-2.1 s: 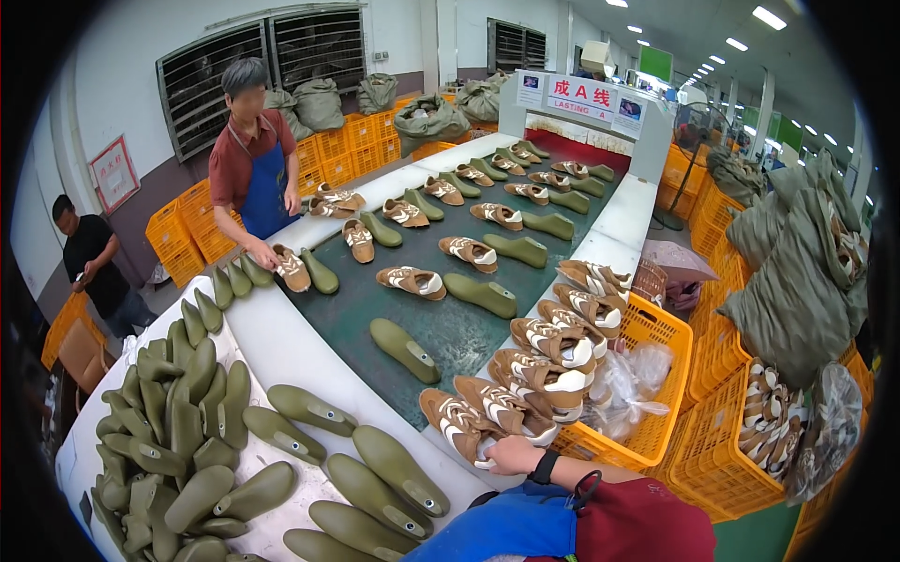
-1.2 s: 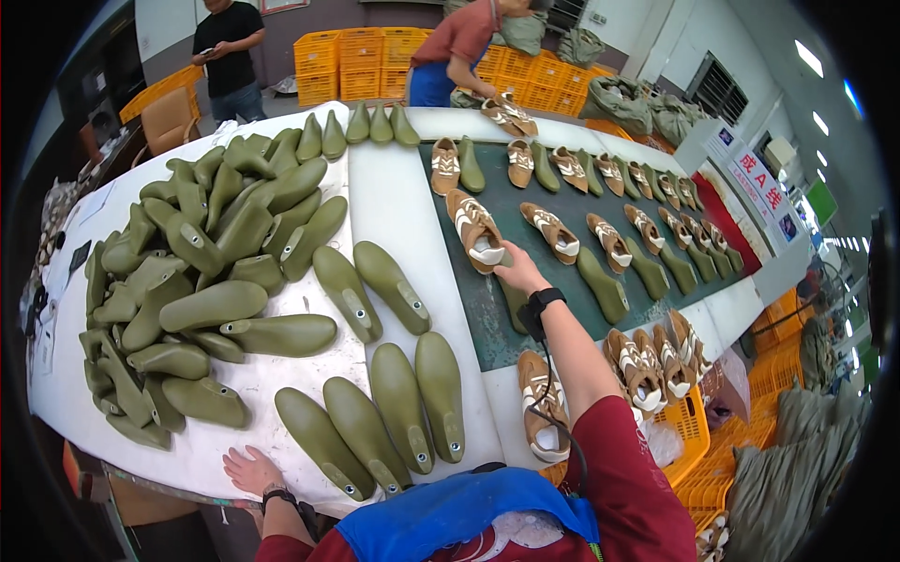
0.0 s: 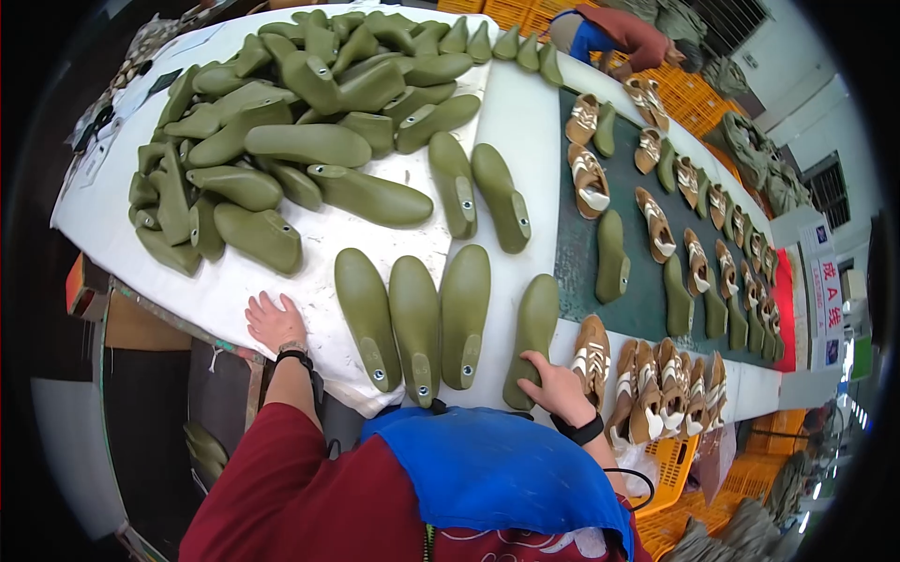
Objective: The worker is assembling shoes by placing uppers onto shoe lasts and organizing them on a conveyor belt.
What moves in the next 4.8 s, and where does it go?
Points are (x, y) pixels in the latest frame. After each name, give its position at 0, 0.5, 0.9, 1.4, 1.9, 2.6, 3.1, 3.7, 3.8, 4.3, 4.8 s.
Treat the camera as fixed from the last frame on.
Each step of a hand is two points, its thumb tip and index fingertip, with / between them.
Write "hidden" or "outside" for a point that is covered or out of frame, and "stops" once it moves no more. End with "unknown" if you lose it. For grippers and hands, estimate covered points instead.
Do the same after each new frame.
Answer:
green shoe last: (373, 195) (373, 195) (373, 195) (367, 213) (433, 240) (444, 224) stops
green shoe last: (501, 197) (501, 197) (501, 197) (501, 197) (527, 168) stops
green shoe last: (437, 121) (437, 121) (437, 121) (437, 121) (437, 121) (455, 102) (483, 67) stops
green shoe last: (419, 103) (419, 103) (419, 103) (419, 103) (419, 103) (419, 103) (425, 95) (518, 111) stops
green shoe last: (373, 87) (373, 87) (373, 87) (373, 87) (373, 87) (373, 87) (373, 87) (440, 83) (438, 84) (454, 78) (454, 78)
green shoe last: (309, 77) (309, 77) (309, 77) (309, 77) (309, 77) (309, 77) (309, 77) (309, 77) (309, 77) (315, 106) (392, 104)
left hand: (281, 298)/(260, 294) (285, 300)/(264, 296) (284, 298)/(263, 294) (284, 308)/(263, 303) (281, 305)/(260, 300) (277, 316)/(256, 308) (277, 316)/(257, 308) unknown
right hand: (525, 380)/(528, 357) (406, 386)/(362, 362) (391, 349)/(373, 327) (352, 208)/(353, 189) (428, 241)/(405, 223) (402, 147)/(396, 122) (383, 133)/(371, 129) (402, 121)/(388, 117) (414, 129)/(399, 122) (318, 127)/(326, 93) (412, 93)/(405, 94)

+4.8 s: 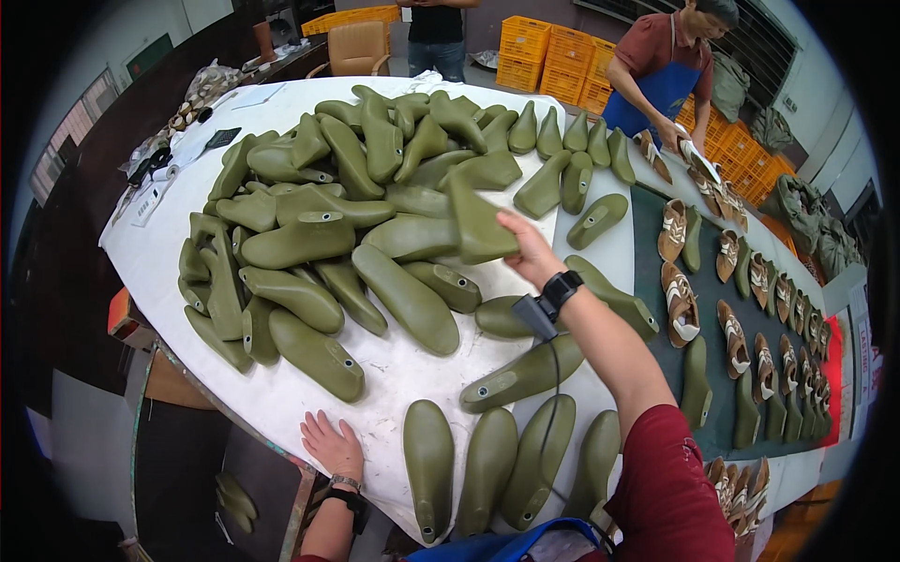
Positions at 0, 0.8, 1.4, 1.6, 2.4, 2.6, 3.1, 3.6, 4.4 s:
green shoe last: (477, 222) (581, 210) (581, 210) (581, 210) (581, 210) (581, 210) hidden hidden hidden
green shoe last: (482, 171) (505, 169) (522, 180) (530, 185) (581, 221) (581, 221) hidden hidden hidden
green shoe last: (412, 236) (412, 236) (561, 186) (639, 272) (560, 406) (560, 406) (560, 406) (560, 406) hidden
teal binder clip: hidden (536, 440) (536, 440) (536, 440) (536, 440) (555, 456) (618, 507) outside outside
left hand: (342, 426)/(319, 415) (338, 436)/(316, 421) (331, 426)/(310, 414) (334, 413)/(313, 402) (337, 413)/(315, 404) (339, 408)/(318, 399) (421, 435)/(426, 417) outside unknown
right hand: (501, 215)/(491, 211) (469, 199)/(472, 200) (606, 139)/(604, 136) (711, 187)/(700, 180) (586, 424)/(599, 411) (570, 466)/(583, 450) (637, 522)/(640, 508) outside unknown

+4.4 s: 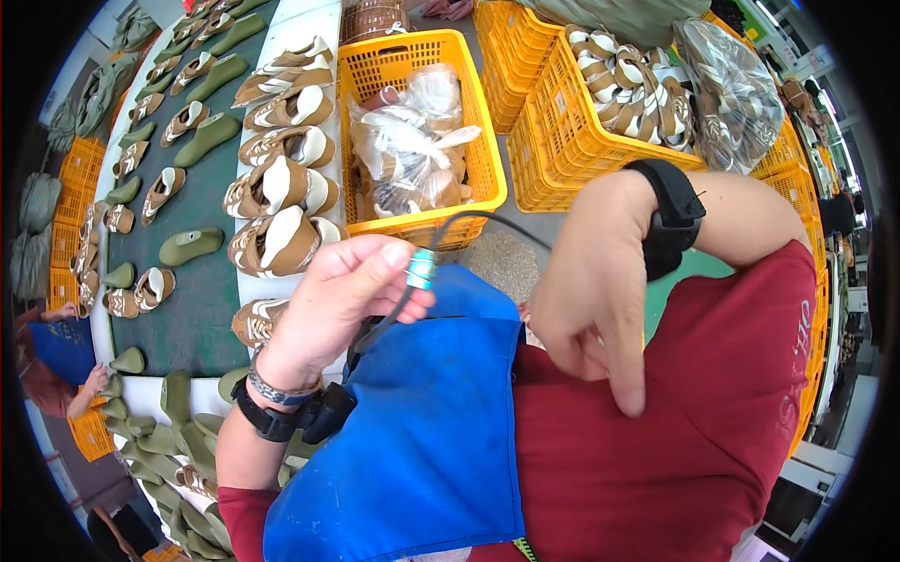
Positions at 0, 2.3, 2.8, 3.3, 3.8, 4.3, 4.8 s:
teal binder clip: (420, 268) (586, 342) (609, 341) (577, 322) (577, 322) (492, 276) (506, 279)
left hand: (392, 245)/(418, 272) (570, 330)/(570, 326) (587, 349)/(587, 330) (450, 258)/(469, 228) (416, 291)/(431, 262) (509, 314)/(493, 317) (505, 321)/(499, 323)

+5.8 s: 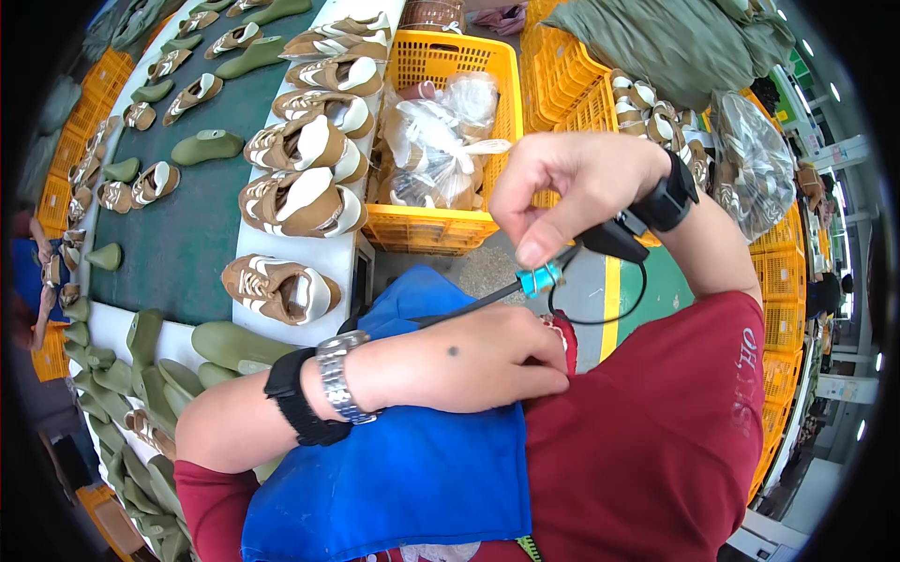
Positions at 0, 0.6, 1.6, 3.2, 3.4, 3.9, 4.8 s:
teal binder clip: (539, 278) (527, 318) (519, 335) (536, 410) (522, 401) (483, 365) (483, 365)
left hand: (560, 393)/(551, 383) (484, 345)/(482, 338) (466, 340)/(466, 331) (515, 397)/(509, 373) (515, 404)/(495, 375) (484, 406)/(489, 284) (300, 501)/(293, 506)
right hand: (524, 270)/(553, 253) (504, 304)/(550, 293) (605, 361)/(595, 322) (605, 374)/(639, 349) (581, 370)/(623, 342) (606, 303)/(535, 244) (282, 361)/(267, 359)

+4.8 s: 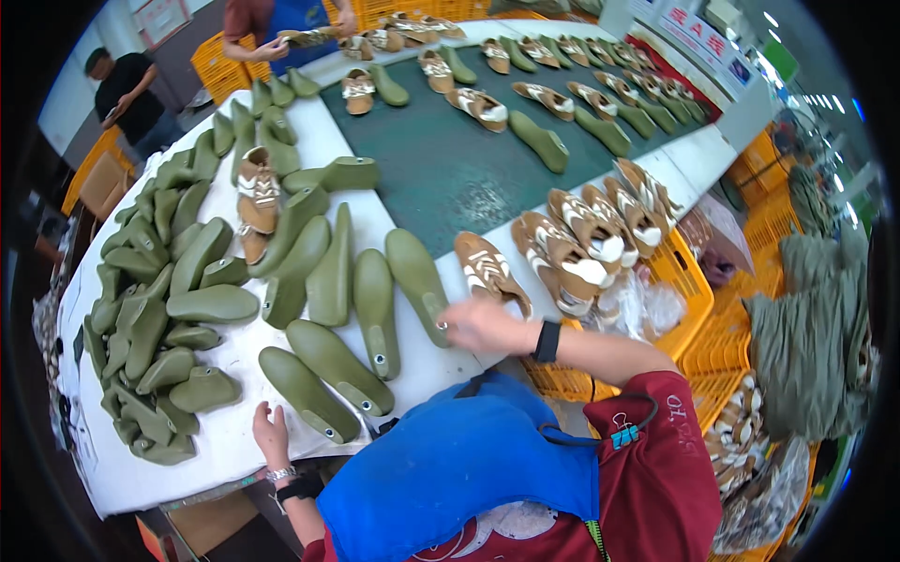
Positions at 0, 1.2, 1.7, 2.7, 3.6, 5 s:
brown and white shoe upper: (491, 274) (491, 274) (491, 274) (469, 229) (421, 128) (421, 128)
green shoe last: (332, 176) (345, 182) (457, 164) (480, 153) stops
left hand: (278, 410)/(265, 404) (275, 423)/(260, 434) (267, 420)/(253, 432) (271, 419)/(256, 430) (279, 424)/(263, 433) (279, 411)/(262, 422)
right hand: (454, 337)/(443, 323) (370, 187)/(375, 168) (472, 179)/(486, 170) (478, 250)/(475, 236) (406, 240)/(399, 233) (326, 188)/(297, 184)

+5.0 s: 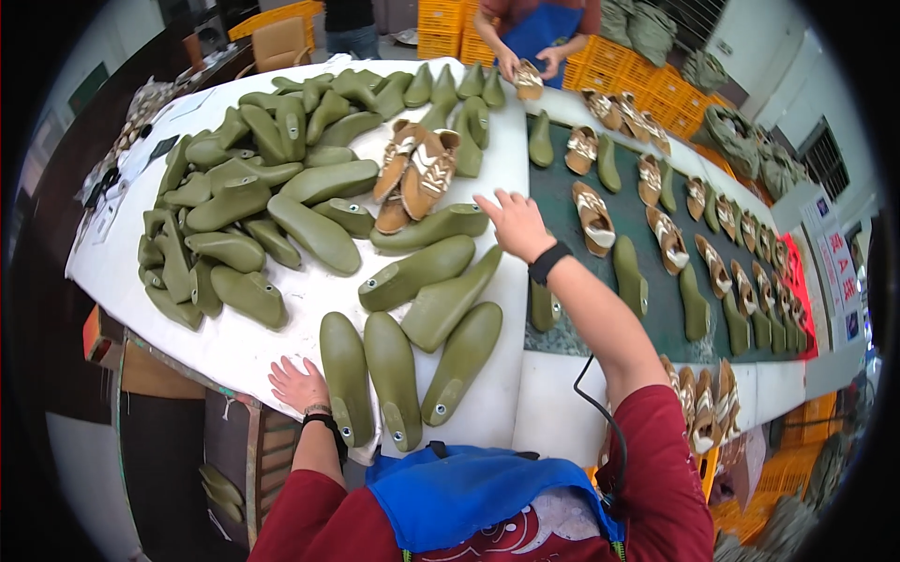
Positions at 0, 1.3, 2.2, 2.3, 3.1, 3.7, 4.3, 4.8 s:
stack of brown shoe uppers: (415, 171) (641, 290) (593, 424) (593, 424) (585, 397) (590, 419) stops
left hand: (304, 364)/(281, 360) (289, 360)/(270, 358) (310, 331)/(303, 315) (333, 326)/(329, 308) (438, 407)/(458, 378) (539, 442)/(566, 428) outside outside
right hand: (501, 222)/(479, 198) (681, 209)/(673, 197) (743, 463)/(742, 450) (726, 469)/(726, 459) (563, 453)/(582, 429) (612, 445)/(623, 421) (714, 424)/(717, 411) (782, 412)/(785, 402)

